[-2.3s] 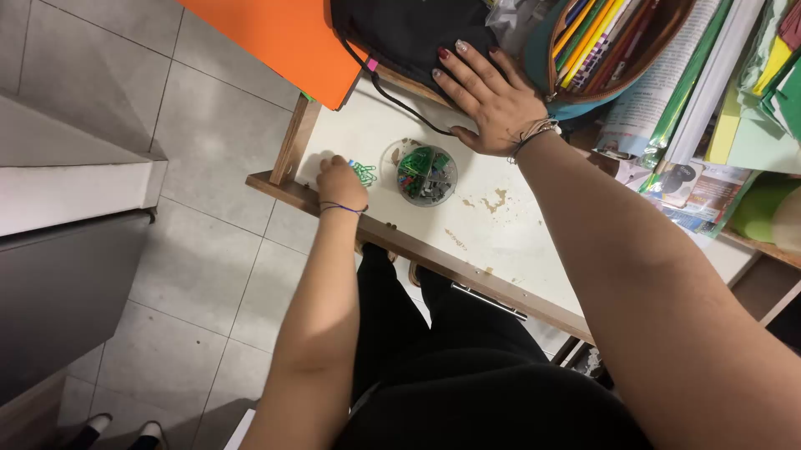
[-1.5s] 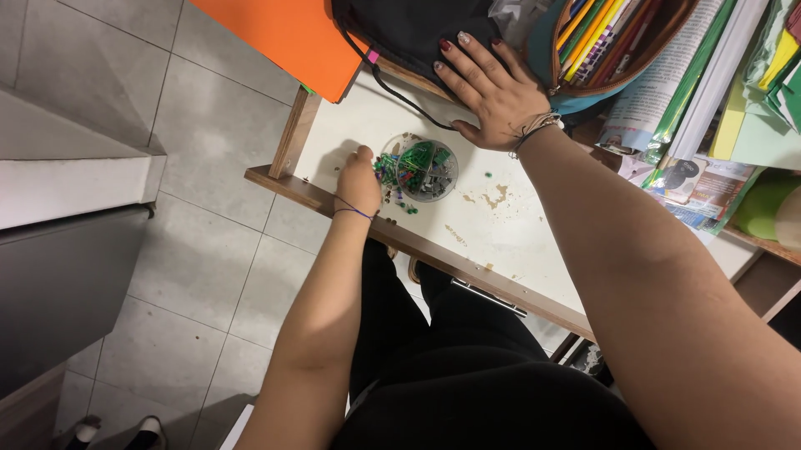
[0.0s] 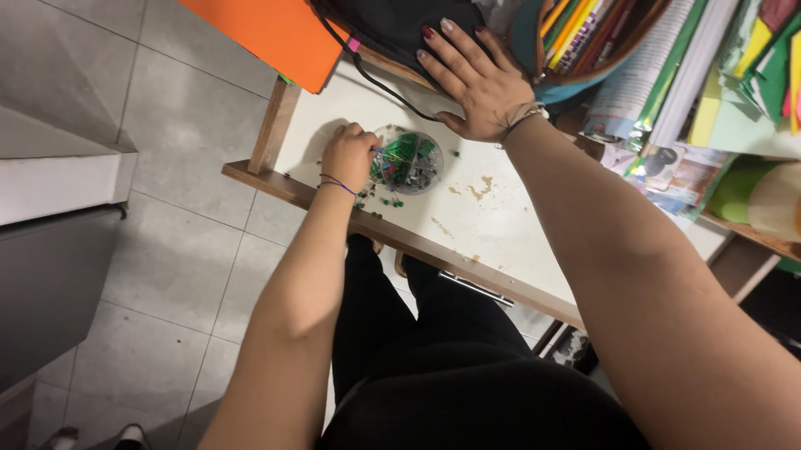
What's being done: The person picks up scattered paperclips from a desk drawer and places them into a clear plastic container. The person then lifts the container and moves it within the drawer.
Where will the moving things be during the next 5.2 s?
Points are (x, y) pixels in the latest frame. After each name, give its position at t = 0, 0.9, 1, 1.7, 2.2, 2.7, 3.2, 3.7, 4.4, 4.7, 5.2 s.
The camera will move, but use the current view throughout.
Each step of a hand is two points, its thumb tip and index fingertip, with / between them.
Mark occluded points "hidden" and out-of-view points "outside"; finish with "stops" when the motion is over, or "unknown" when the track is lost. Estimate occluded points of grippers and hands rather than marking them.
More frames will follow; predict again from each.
left hand: (369, 149)/(377, 146) (362, 164)/(353, 146) (323, 162)/(300, 136) (342, 218)/(286, 123) stops
right hand: (435, 115)/(418, 53) (466, 170)/(467, 167) (469, 173)/(470, 166) (402, 195)/(396, 187) (401, 208)/(400, 201) (392, 184)/(391, 164) (401, 199)/(388, 192) (392, 193)/(390, 189) (419, 201)/(417, 190) (408, 204)/(413, 197) (392, 210)/(393, 200)

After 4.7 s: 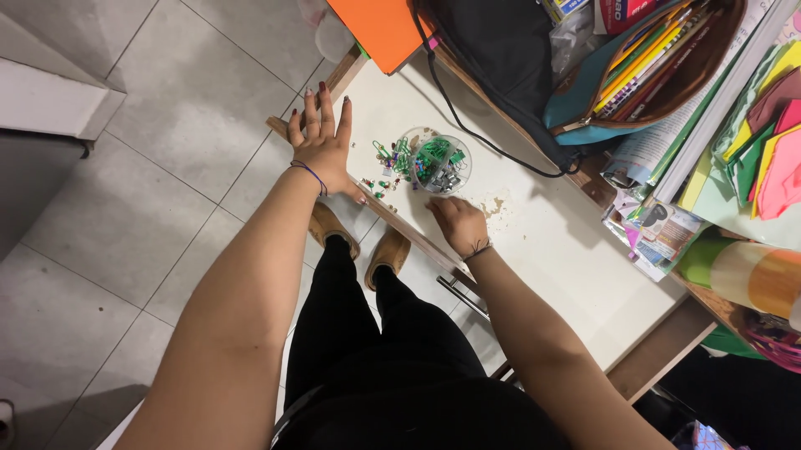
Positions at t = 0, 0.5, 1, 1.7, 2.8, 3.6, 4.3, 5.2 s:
round clear plastic container: (442, 165) (442, 165) (442, 165) (442, 165) (465, 165) stops
right hand: (429, 207)/(434, 202) (413, 209)/(416, 199) (412, 201)/(414, 196) (408, 198)/(408, 190) (411, 188)/(406, 176) (408, 179)/(414, 165) (448, 174)/(455, 158) (411, 189)/(414, 177)

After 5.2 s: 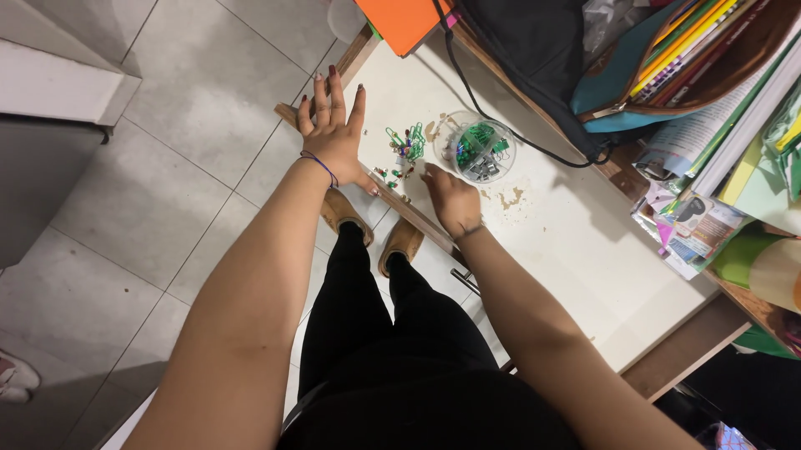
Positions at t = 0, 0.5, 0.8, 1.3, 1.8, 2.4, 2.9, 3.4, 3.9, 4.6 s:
right hand: (425, 179)/(428, 167) (445, 178)/(448, 157) (406, 174)/(399, 162) (412, 179)/(414, 171) (439, 199)/(433, 190) (416, 194)/(410, 181) (415, 199)/(398, 187) (464, 164)/(468, 150) (426, 208)/(396, 188) (425, 209)/(408, 190)

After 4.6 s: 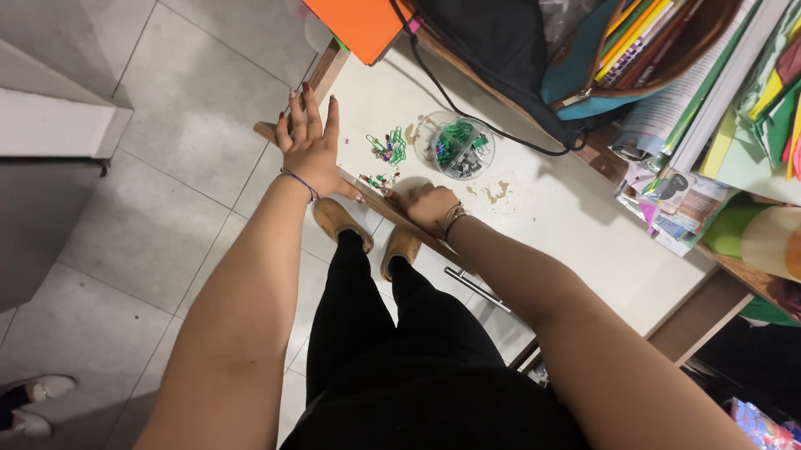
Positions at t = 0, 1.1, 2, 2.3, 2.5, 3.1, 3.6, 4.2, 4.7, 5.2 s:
left hand: (362, 202)/(332, 100) (361, 200)/(332, 102) (362, 200)/(334, 100) (360, 200)/(334, 99) (360, 200)/(333, 100) (361, 199)/(332, 97) (360, 201)/(333, 99) (362, 200)/(333, 99) (363, 199)/(332, 98) (364, 194)/(310, 95)
right hand: (413, 211)/(395, 193) (402, 179)/(445, 213) (403, 192)/(390, 183) (448, 171)/(432, 158) (457, 158)/(464, 149) (411, 180)/(413, 175) (406, 178)/(408, 175) (401, 184)/(402, 175) (403, 179)/(405, 177) (412, 156)/(412, 149)

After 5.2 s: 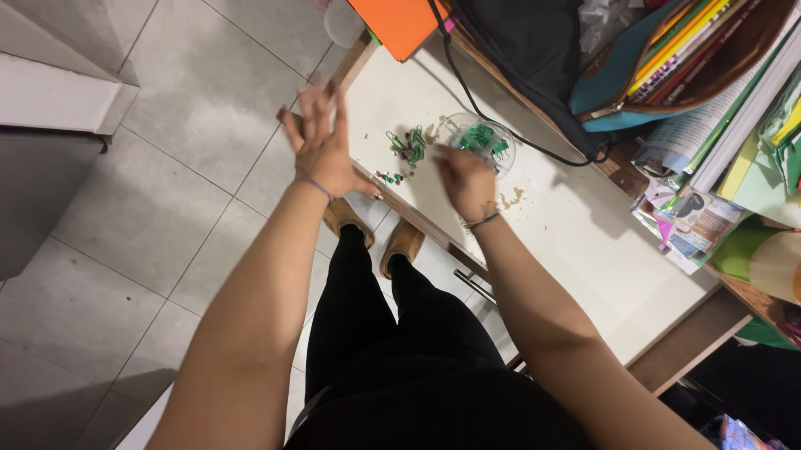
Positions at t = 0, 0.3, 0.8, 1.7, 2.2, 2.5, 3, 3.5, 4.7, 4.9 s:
left hand: (384, 191)/(339, 88) (375, 195)/(296, 108) stops
right hand: (434, 157)/(434, 150) (370, 139)/(370, 127) (385, 145)/(387, 140) (338, 147)/(333, 137) (380, 147)/(379, 139) (473, 159)/(475, 150) (397, 179)/(397, 171) (422, 169)/(424, 164) (427, 170)/(425, 162) (470, 156)/(474, 149)

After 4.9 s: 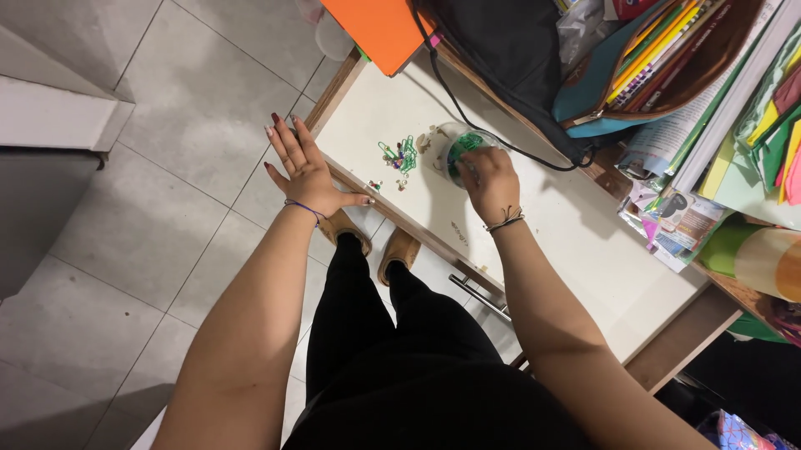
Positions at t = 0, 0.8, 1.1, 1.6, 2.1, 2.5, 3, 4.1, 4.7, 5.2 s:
right hand: (460, 164)/(463, 157) (400, 186)/(406, 186) (415, 186)/(413, 183) (405, 198)/(404, 186) (401, 185)/(404, 183) (450, 174)/(451, 165) (407, 181)/(412, 178) (400, 179)/(406, 171) (434, 181)/(429, 176) (385, 193)/(385, 183)

